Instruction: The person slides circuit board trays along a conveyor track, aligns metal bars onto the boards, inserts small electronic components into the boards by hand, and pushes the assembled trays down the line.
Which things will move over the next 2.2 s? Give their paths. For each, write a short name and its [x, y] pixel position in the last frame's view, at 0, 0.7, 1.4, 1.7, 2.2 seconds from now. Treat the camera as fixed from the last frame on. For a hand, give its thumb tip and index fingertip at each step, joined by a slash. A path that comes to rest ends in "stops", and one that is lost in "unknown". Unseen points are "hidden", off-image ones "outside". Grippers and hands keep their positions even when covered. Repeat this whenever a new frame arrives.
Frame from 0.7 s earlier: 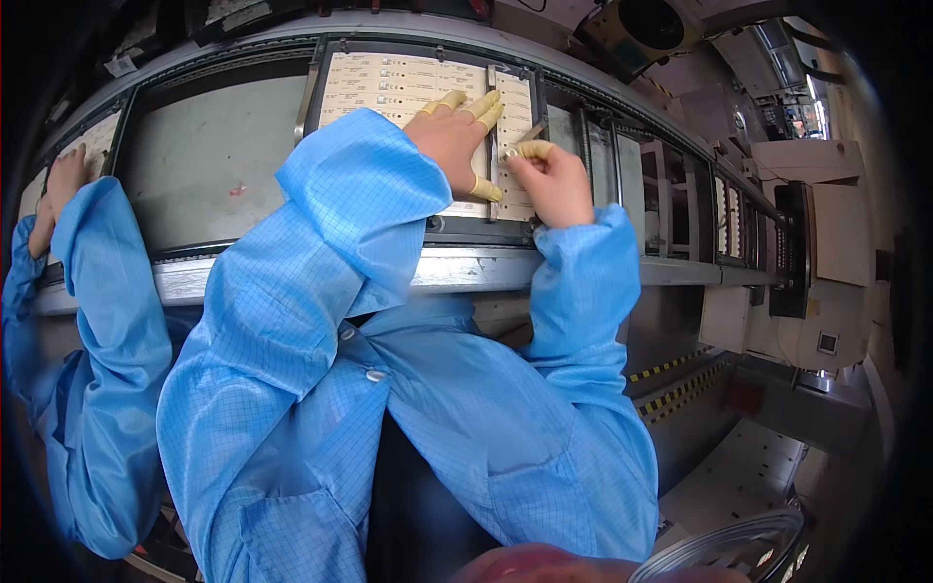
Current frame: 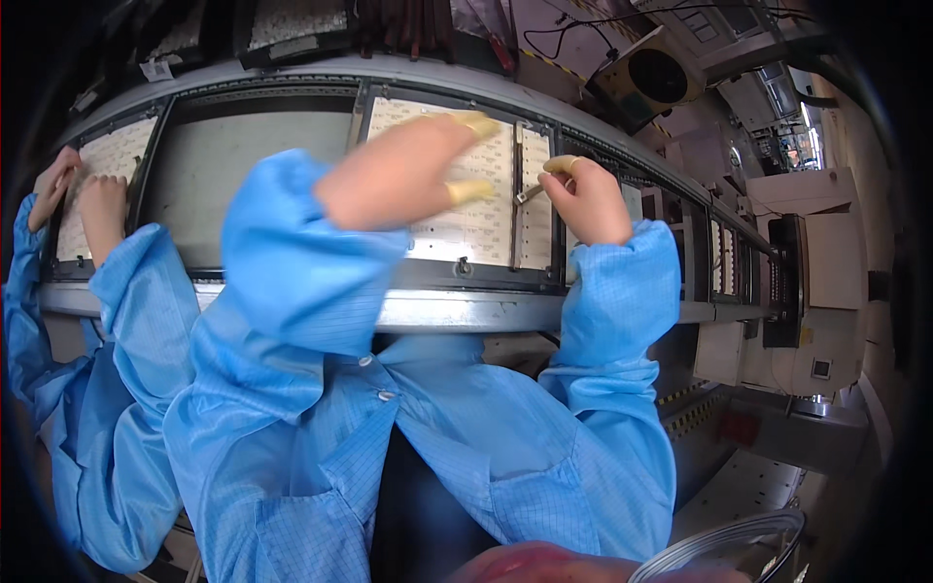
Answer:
long reddish-brown bar: hidden hidden hidden [463, 125] [428, 172]
left hand: [474, 178]/[481, 113] [347, 115]/[344, 101] [364, 118]/[362, 104] [365, 119]/[351, 121] [376, 111]/[356, 111]
right hand: [539, 177]/[544, 166] [452, 64]/[464, 50] [468, 55]/[481, 34] [469, 179]/[474, 125] [421, 228]/[439, 178]

